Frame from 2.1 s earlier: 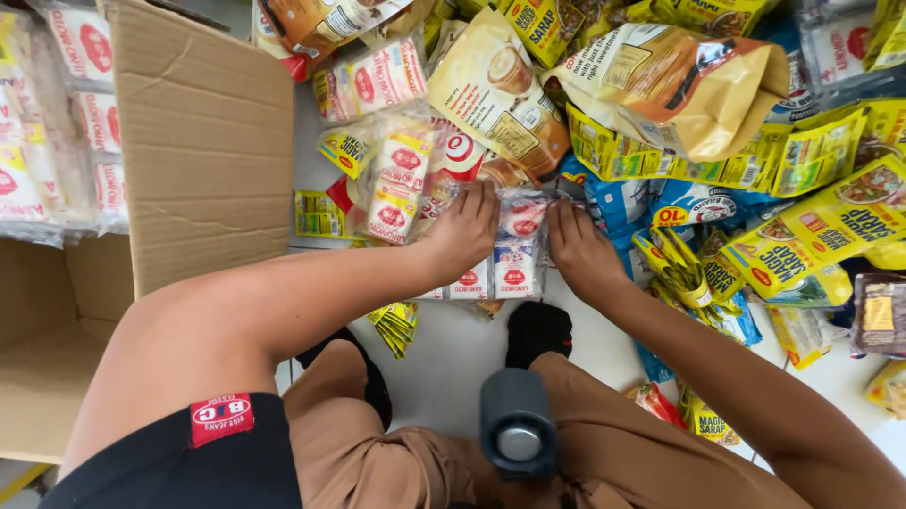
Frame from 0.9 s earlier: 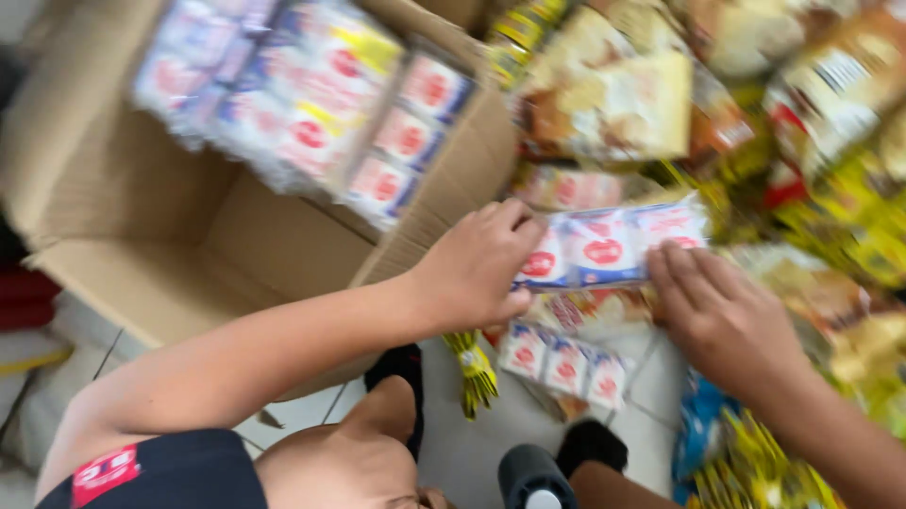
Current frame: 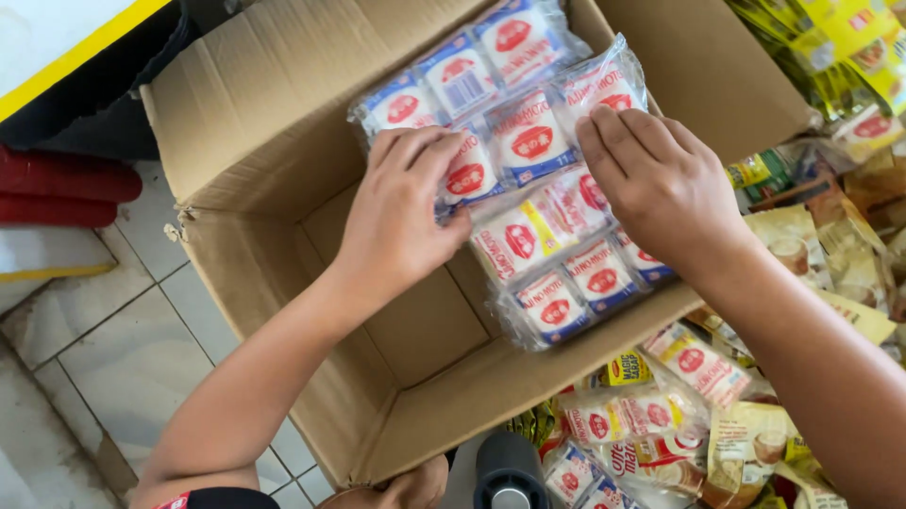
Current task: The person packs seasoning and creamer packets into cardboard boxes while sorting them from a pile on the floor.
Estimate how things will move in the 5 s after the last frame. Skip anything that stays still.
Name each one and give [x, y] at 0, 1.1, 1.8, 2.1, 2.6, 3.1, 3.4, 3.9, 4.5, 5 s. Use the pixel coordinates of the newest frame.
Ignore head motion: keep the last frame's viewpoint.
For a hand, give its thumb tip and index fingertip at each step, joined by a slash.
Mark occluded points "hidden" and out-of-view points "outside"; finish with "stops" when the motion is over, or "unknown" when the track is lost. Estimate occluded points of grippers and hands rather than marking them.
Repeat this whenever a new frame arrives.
blue and white Ajinomoto pack: [595, 492] [595, 492] [595, 492] [703, 459] [668, 443] [683, 454] [716, 473] [769, 447] [638, 311] [625, 299]
left hand: [461, 216]/[458, 141] [514, 207]/[507, 149] [695, 448]/[717, 418] [610, 446]/[641, 405] [585, 404]/[614, 388] [601, 432]/[625, 405] [625, 450]/[634, 420] [638, 459]/[659, 352] [588, 372]/[599, 311] [591, 366]/[589, 301]
right hand: [609, 168]/[588, 121] [617, 179]/[604, 141] [754, 431]/[758, 401] [678, 474]/[691, 437] [643, 484]/[668, 436] [659, 488]/[666, 425] [692, 503]/[685, 429] [789, 447]/[774, 339] [708, 309]/[661, 237] [694, 277]/[642, 241]

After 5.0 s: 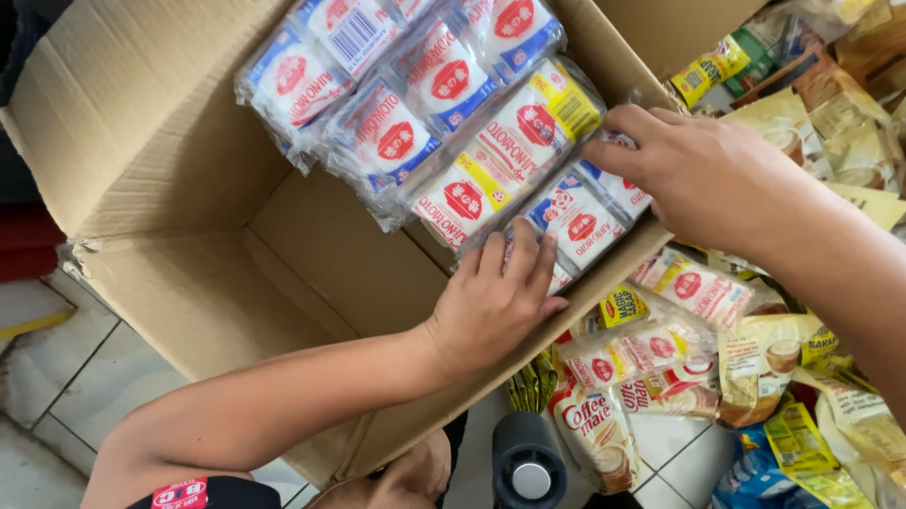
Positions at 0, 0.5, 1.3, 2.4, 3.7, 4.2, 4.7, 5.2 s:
blue and white Ajinomoto pack: [579, 223] [568, 180] [596, 126] stops
yellow and white Ajinomoto pack: [630, 355] [630, 355] [628, 280] [633, 364] [507, 134] [504, 140] [526, 125] [525, 50]
left hand: [558, 302]/[545, 233] [622, 293]/[621, 221] [606, 331]/[582, 265] [611, 401]/[610, 336] [485, 222]/[450, 138] [494, 215]/[450, 138] [552, 218]/[521, 129] [737, 298]/[767, 220]
right hand: [653, 186]/[591, 156] [666, 229]/[639, 174] [694, 307]/[678, 281] [687, 386]/[646, 327] [594, 115]/[516, 57] [572, 125]/[521, 69] [652, 154]/[605, 94] [758, 261]/[755, 222]

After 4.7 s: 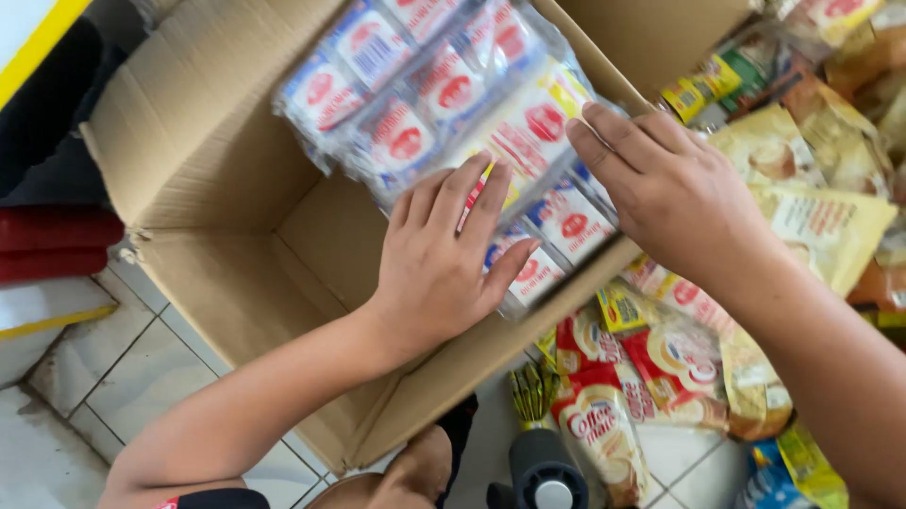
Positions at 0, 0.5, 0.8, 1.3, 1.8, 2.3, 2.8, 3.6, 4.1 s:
yellow and white Ajinomoto pack: [512, 153] [513, 85] stops
yellow and white Ajinomoto pack: [682, 293] [682, 293] [694, 242] [667, 264] [653, 312] [658, 328] [708, 325] [540, 205] [535, 200]
left hand: [525, 243]/[497, 162] [705, 325]/[733, 253] [651, 284]/[667, 244] [655, 312]/[654, 312] [605, 331]/[632, 283] [603, 335]/[629, 300] [630, 379]/[654, 287] [508, 286]/[501, 214] [509, 286]/[499, 215]
right hand: [624, 187]/[579, 131] [734, 290]/[731, 252] [718, 311]/[718, 281] [698, 336]/[698, 320] [694, 352]/[698, 311] [692, 352]/[686, 307] [758, 332]/[739, 271] [608, 192]/[544, 145] [605, 191]/[553, 140]

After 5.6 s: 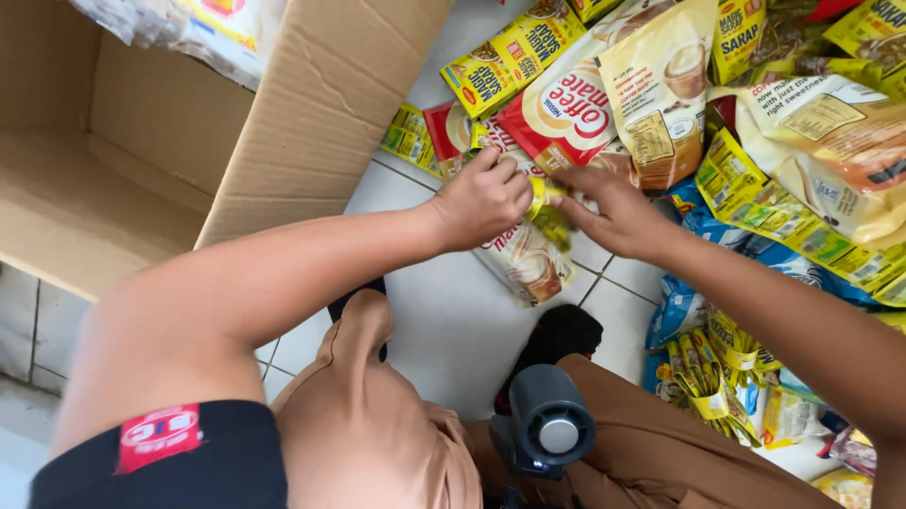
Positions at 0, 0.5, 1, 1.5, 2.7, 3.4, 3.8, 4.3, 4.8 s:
yellow Magic Sarap sachet bundle: [541, 201] [536, 211] [527, 216] [501, 210] [95, 158] [168, 95] [150, 109] [139, 98] [107, 95]
left hand: [508, 207]/[510, 192] [482, 223]/[510, 160] [487, 239]/[494, 187] [438, 237]/[450, 170] [92, 241]/[48, 175] [168, 141]/[155, 100] [163, 157]/[160, 126] [147, 141]/[153, 126] [24, 146]/[12, 135]
right hand: [560, 204]/[553, 182] [547, 247]/[563, 186] [551, 255]/[557, 191] [545, 261]/[546, 169] [128, 175]/[36, 112] [162, 78]/[132, 62] [167, 82]/[141, 64] [159, 92]/[139, 81] [103, 138]/[53, 98]

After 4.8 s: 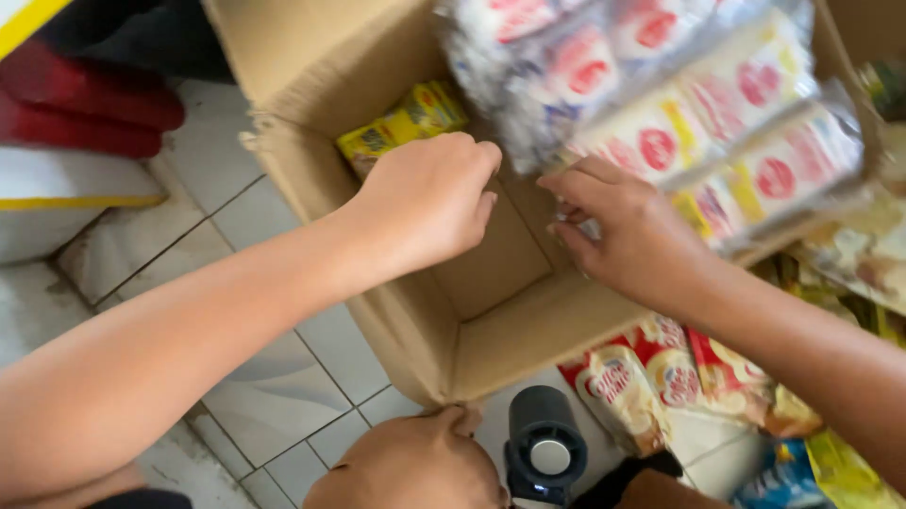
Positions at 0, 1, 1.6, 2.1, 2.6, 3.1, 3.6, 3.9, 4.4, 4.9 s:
yellow Magic Sarap sachet bundle: hidden [770, 224] [756, 227] [795, 277] [835, 327] [548, 226] [408, 147] [409, 142] [398, 148] [390, 147]
left hand: [480, 204]/[469, 187] [719, 296]/[740, 226] [695, 253]/[704, 212] [720, 302]/[732, 255] [737, 372]/[768, 281] [474, 290]/[470, 182] [378, 186]/[379, 142] [375, 186]/[378, 148] [381, 208]/[388, 183] [385, 226]/[390, 209]
right hand: [560, 231]/[544, 187] [783, 260]/[781, 238] [781, 252]/[780, 203] [804, 308]/[796, 243] [874, 369]/[872, 276] [632, 266]/[600, 167] [448, 140]/[419, 110] [436, 133]/[411, 113] [439, 142]/[426, 127] [430, 148]/[419, 134]

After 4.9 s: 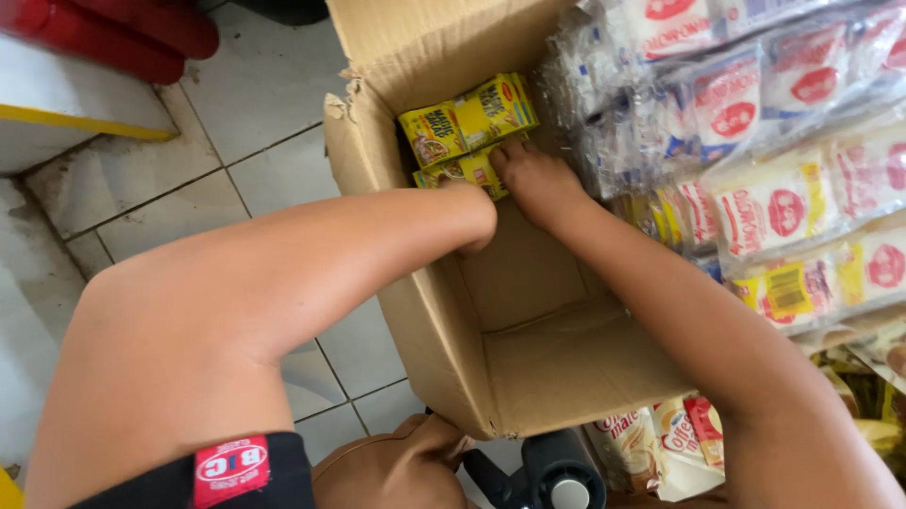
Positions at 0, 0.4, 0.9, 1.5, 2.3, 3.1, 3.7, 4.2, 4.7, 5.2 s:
yellow Magic Sarap sachet bundle: [474, 171] [501, 189] stops
yellow Magic Sarap sachet bundle: hidden hidden hidden hidden [882, 367] outside outside outside [525, 290] [443, 225]
left hand: [456, 248]/[458, 230] [485, 234]/[484, 219] [779, 360]/[776, 324] [882, 371]/[890, 349] [853, 344]/[882, 339] [884, 381]/outside outside [843, 461]/outside [472, 331]/[468, 228] [418, 292]/[418, 193]
right hand: [515, 177]/[506, 162] [560, 238]/[555, 196] [869, 379]/[886, 326] outside [829, 367]/[876, 354] outside outside outside [598, 311]/[547, 238] [491, 239]/[461, 199]

